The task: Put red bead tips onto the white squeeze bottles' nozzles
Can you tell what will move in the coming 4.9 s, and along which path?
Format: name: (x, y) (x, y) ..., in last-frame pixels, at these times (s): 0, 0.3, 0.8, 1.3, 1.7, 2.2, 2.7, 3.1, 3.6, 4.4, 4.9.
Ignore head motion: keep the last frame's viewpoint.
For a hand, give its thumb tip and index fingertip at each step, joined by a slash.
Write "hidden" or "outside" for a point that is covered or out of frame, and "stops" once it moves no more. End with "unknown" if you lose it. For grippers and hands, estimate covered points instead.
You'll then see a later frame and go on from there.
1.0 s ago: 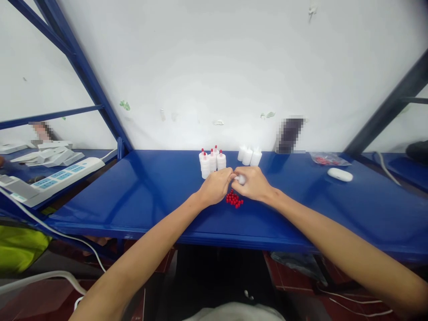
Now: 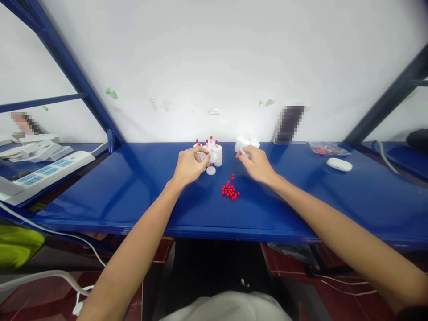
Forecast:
white squeeze bottle: (245, 155) (251, 155) (244, 160) (246, 153) (243, 161) (241, 168) (237, 170) (234, 167) (234, 162) (238, 162) (239, 160)
red bead tip: (233, 177) (233, 177) (233, 177) (231, 173) (230, 170) (228, 167) (225, 164) (223, 163) (220, 160) (229, 151) (230, 156)
left hand: (209, 157)/(209, 157) (212, 162)/(212, 159) (226, 171)/(217, 181) (237, 176)/(227, 179) (225, 163)/(223, 170) (228, 167)/(225, 174) (230, 165)/(224, 176) (227, 165)/(221, 175) (224, 162)/(220, 171) (221, 161)/(219, 166) (222, 161)/(220, 166)
right hand: (240, 156)/(236, 158) (241, 157)/(243, 161) (239, 160)/(242, 169) (239, 155)/(240, 154) (236, 162)/(236, 165) (235, 172)/(234, 169) (231, 170)/(231, 170) (227, 170)/(228, 167) (226, 167)/(227, 163) (236, 157)/(227, 154) (235, 159)/(227, 157)

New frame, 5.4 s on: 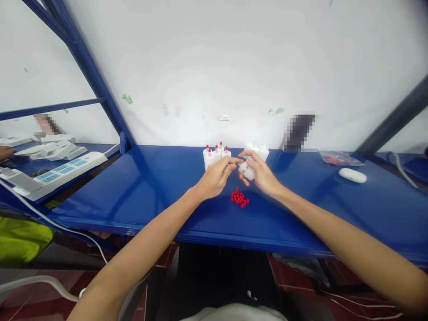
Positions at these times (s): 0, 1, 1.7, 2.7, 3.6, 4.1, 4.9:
white squeeze bottle: hidden (218, 175) (220, 176) hidden (219, 161) stops
white squeeze bottle: (247, 170) (249, 173) (248, 174) (254, 180) (254, 176) (238, 163) (217, 167)
red bead tip: hidden hidden hidden (242, 175) (243, 177) (227, 163) (218, 159)
left hand: (237, 166)/(242, 166) (224, 162)/(223, 162) (224, 167)/(220, 169) (242, 177)/(240, 173) (241, 181)/(241, 176) (230, 164)/(230, 161) (223, 164)/(225, 156)
right hand: (245, 159)/(239, 158) (244, 165)/(240, 167) (243, 166)/(239, 170) (244, 172)/(244, 172) (244, 165)/(243, 177) (246, 160)/(239, 165) (244, 157)/(243, 166)

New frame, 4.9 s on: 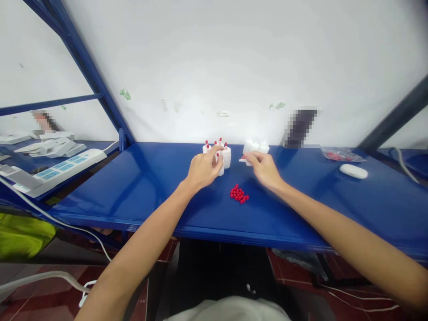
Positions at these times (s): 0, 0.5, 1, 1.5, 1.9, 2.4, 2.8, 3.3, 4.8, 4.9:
white squeeze bottle: (248, 160) (247, 166) (244, 167) (242, 166) (244, 165) (243, 162) (244, 161) (243, 165) (221, 159) hidden
red bead tip: (237, 185) (237, 185) (238, 167) (235, 164) (236, 166) (233, 165) hidden hidden hidden hidden
left hand: (222, 160)/(224, 153) (233, 184)/(239, 184) (236, 172)/(238, 169) (234, 168)/(236, 165) (235, 169)/(236, 166) (234, 167)/(234, 165) (234, 168)/(238, 167) (236, 172)/(240, 168) (224, 159)/(227, 156) (231, 169)/(235, 168)
right hand: (244, 153)/(242, 162) (243, 157)/(244, 169) (244, 161)/(239, 168) (244, 161)/(237, 165) (243, 160)/(236, 164) (237, 166)/(237, 160) (236, 168)/(238, 161) (233, 167)/(233, 168) (262, 145)/(266, 147) (262, 146)/(266, 148)

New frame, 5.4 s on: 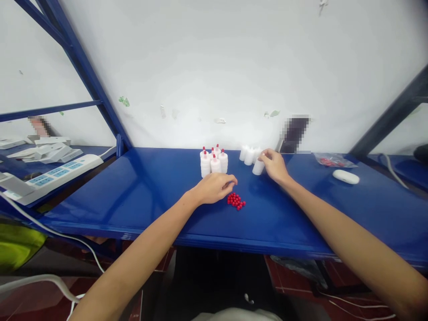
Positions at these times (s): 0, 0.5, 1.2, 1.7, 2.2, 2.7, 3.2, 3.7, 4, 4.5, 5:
white squeeze bottle: (259, 166) (242, 181) (248, 170) (251, 182) (252, 190) (248, 194) (247, 197) (248, 197) (246, 200) (244, 202) (243, 202)
left hand: (232, 184)/(237, 186) (232, 188)/(237, 189) (237, 194)/(239, 194) (230, 182)/(234, 183) (227, 177)/(232, 178) (226, 175)/(231, 175) stops
right hand: (259, 157)/(260, 159) (241, 176)/(237, 174) (238, 172)/(241, 176) (242, 190)/(249, 197) (249, 201)/(248, 203) (247, 205)/(243, 207) (247, 206)/(243, 209) (249, 207)/(245, 210) (245, 211)/(245, 212) (241, 216)/(248, 213) (241, 215)/(249, 215)

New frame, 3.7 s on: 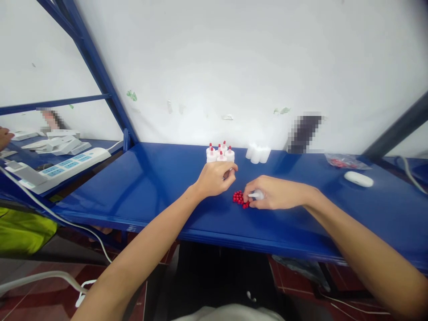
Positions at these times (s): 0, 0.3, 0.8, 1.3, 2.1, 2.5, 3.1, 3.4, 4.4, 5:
white squeeze bottle: (257, 195) (255, 198) (252, 199) (252, 200) (254, 175) (248, 177) (265, 161) (259, 164) (258, 169) (248, 176)
left hand: (233, 171)/(236, 173) (232, 172)/(236, 172) (233, 171)/(236, 173) (232, 172)/(236, 173) (233, 178)/(237, 178) (234, 182)/(236, 182) (241, 184)/(240, 178) (246, 184)/(238, 179) (243, 172)/(231, 181) (242, 176)/(236, 180)
right hand: (255, 205)/(251, 208) (251, 209)/(251, 210) (247, 214)/(254, 212) (247, 213)/(255, 213) (246, 183)/(248, 184) (239, 184)/(241, 184) (251, 162)/(257, 168) (255, 165)/(249, 166) (251, 169)/(253, 173) (244, 178)/(241, 177)

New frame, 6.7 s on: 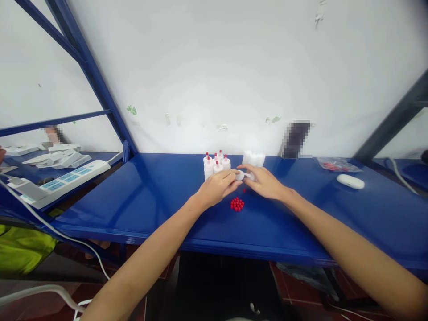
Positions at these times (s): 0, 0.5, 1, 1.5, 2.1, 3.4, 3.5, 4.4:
white squeeze bottle: (241, 176) (256, 170) (250, 174) (244, 182) (254, 178) (236, 178) (236, 178) (247, 182)
left hand: (241, 184)/(236, 186) (242, 190)/(235, 189) (243, 186)/(233, 188) (241, 183)/(234, 183) (243, 188)/(229, 188) (237, 182)/(229, 180) (237, 183)/(230, 180) (239, 182)/(246, 180)
right hand: (246, 180)/(237, 171) (253, 170)/(253, 175) (244, 176)/(243, 175) (240, 185)/(240, 187) (242, 175)/(249, 186) (237, 183)/(234, 173) (237, 184)/(233, 174) (237, 183)/(245, 187)

